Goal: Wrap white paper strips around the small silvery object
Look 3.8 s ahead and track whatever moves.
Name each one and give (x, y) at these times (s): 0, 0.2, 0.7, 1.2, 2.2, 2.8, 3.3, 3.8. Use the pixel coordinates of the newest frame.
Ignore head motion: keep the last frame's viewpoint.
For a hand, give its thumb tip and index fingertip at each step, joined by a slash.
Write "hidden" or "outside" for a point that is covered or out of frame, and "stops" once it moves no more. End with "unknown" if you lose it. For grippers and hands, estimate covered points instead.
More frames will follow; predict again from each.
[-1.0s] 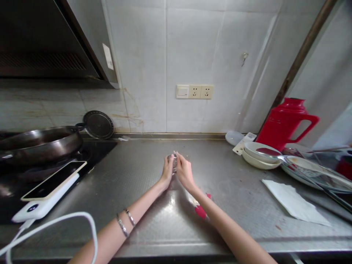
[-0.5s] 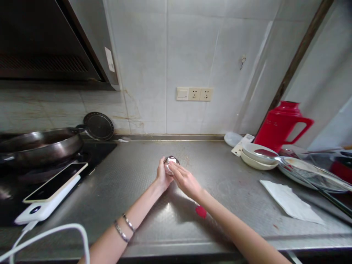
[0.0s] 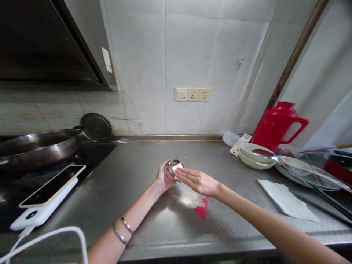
small folded white paper strip: (178, 168) (181, 168) (177, 162) (172, 170) (177, 166) (175, 173) (174, 181) (187, 161)
right hand: (186, 182)/(175, 177) (191, 180)/(178, 175) (184, 176)/(172, 165) (182, 182)/(169, 176) (184, 179)/(172, 172) (186, 185)/(173, 175) (186, 192)/(172, 180) (193, 168)/(188, 162)

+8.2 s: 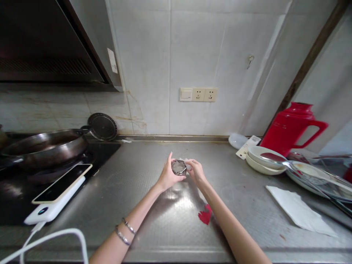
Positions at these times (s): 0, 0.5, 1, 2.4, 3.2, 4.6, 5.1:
small shiny glass cup: (179, 167) (182, 171) (184, 173) (184, 171) (180, 168) stops
left hand: (186, 177)/(172, 152) (188, 183)/(177, 153) (190, 185)/(178, 154) (190, 181)/(182, 162) (188, 176)/(175, 161) (188, 176)/(181, 163) (187, 175)/(178, 162)
right hand: (186, 161)/(188, 163) (186, 161)/(182, 162) (187, 159)/(182, 159) (186, 159)/(181, 162) (186, 160)/(180, 163) (191, 157)/(182, 157) (188, 160)/(181, 161)

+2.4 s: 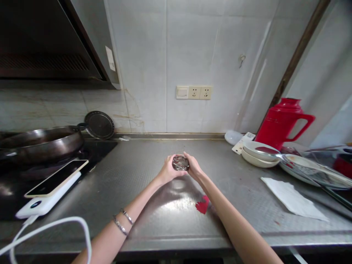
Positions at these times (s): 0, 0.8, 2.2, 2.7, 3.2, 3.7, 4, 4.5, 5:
small shiny glass cup: (180, 164) (176, 160) (178, 159) (176, 159) (180, 160) (175, 158) (182, 156) (176, 158) (182, 157)
left hand: (186, 173)/(179, 155) (185, 168)/(172, 155) (184, 168)/(178, 156) (184, 167)/(175, 155) (185, 168)/(179, 156) (183, 164)/(170, 151) (185, 165)/(176, 152) (183, 164)/(175, 155) (184, 165)/(178, 152)
right hand: (183, 152)/(178, 155) (182, 152)/(176, 156) (187, 149)/(179, 150) (185, 152)/(178, 154) (188, 149)/(180, 151) (185, 152)/(178, 151) (190, 148)/(183, 148) (186, 152)/(180, 150) (191, 149)/(184, 149)

